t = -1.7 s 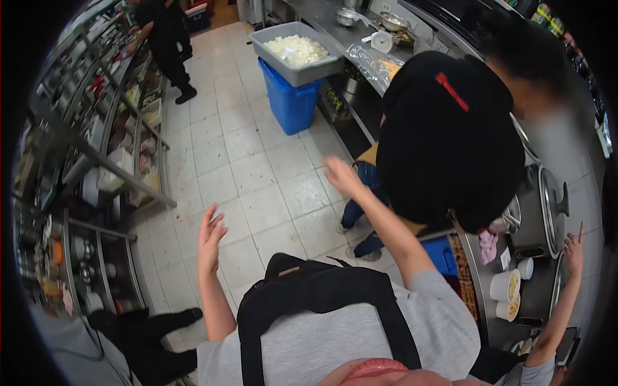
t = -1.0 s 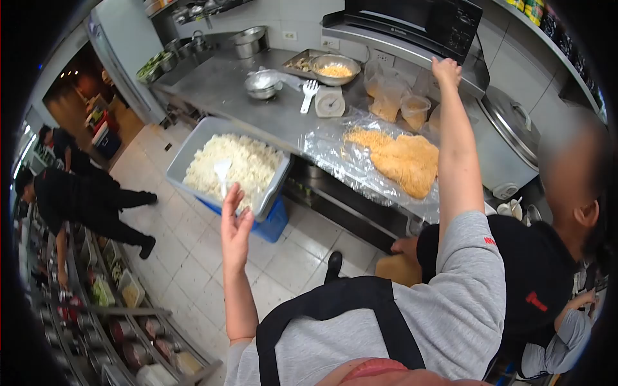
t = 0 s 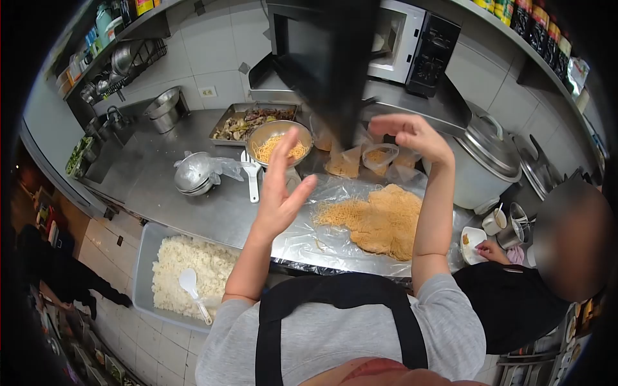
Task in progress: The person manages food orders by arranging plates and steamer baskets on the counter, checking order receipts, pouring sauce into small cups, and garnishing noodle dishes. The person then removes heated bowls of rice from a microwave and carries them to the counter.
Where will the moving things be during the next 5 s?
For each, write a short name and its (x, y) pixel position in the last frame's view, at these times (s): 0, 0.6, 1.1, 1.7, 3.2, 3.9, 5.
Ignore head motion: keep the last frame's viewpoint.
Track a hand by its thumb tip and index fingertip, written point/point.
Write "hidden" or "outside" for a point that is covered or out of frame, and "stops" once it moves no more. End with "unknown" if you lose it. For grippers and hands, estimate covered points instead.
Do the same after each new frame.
black microwave door: (323, 63) (224, 135) (224, 135) (224, 135) (224, 135) (260, 134) hidden
small white bowl of rice: hidden (368, 45) (365, 46) (292, 221) (297, 216) stops
small white bowl of rice: hidden (345, 32) (345, 32) (345, 32) (351, 34) (369, 97) (332, 232)
left hand: (315, 178)/(294, 133) (211, 176)/(175, 155) (246, 200)/(229, 181) (288, 236)/(280, 219) (223, 227)/(199, 207) (253, 137)/(222, 101) (382, 121)/(382, 86)
right hand: (393, 131)/(380, 115) (348, 41)/(365, 24) (352, 48)/(363, 14) (295, 233)/(288, 195) (333, 31)/(349, 10) (362, 107)/(376, 63) (358, 190)/(363, 178)

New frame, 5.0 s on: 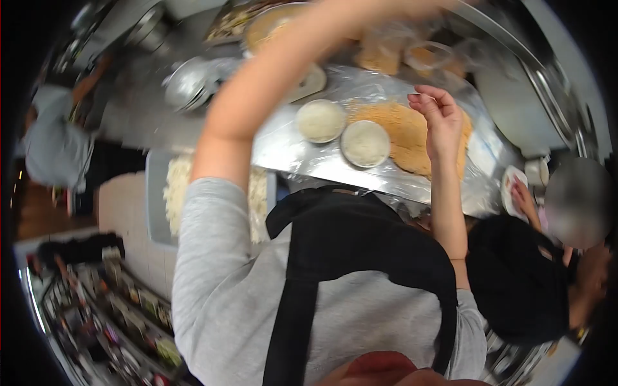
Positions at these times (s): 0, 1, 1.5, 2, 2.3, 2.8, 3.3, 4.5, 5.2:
small white bowl of rice: (321, 122) (321, 122) (321, 122) (329, 123) (330, 120) (346, 178) (440, 325) (553, 321) (571, 287)
small white bowl of rice: (365, 144) (365, 144) (365, 144) (357, 141) (361, 149) (414, 300) (455, 364) (548, 332) (569, 295)
left hand: (464, 16)/outside (234, 201)/(221, 186) (307, 151)/(288, 98) (323, 145)/(334, 91) (330, 141)/(333, 94) (345, 199)/(353, 153) (430, 335)/(451, 318) (549, 323)/(558, 316) (567, 289)/(574, 283)
right hand: (410, 101)/(415, 83) (233, 197)/(194, 161) (362, 156)/(385, 109) (354, 164)/(365, 110) (351, 171)/(376, 133) (398, 313)/(429, 292) (445, 369)/(466, 363) (544, 334)/(553, 331) (566, 296)/(572, 293)

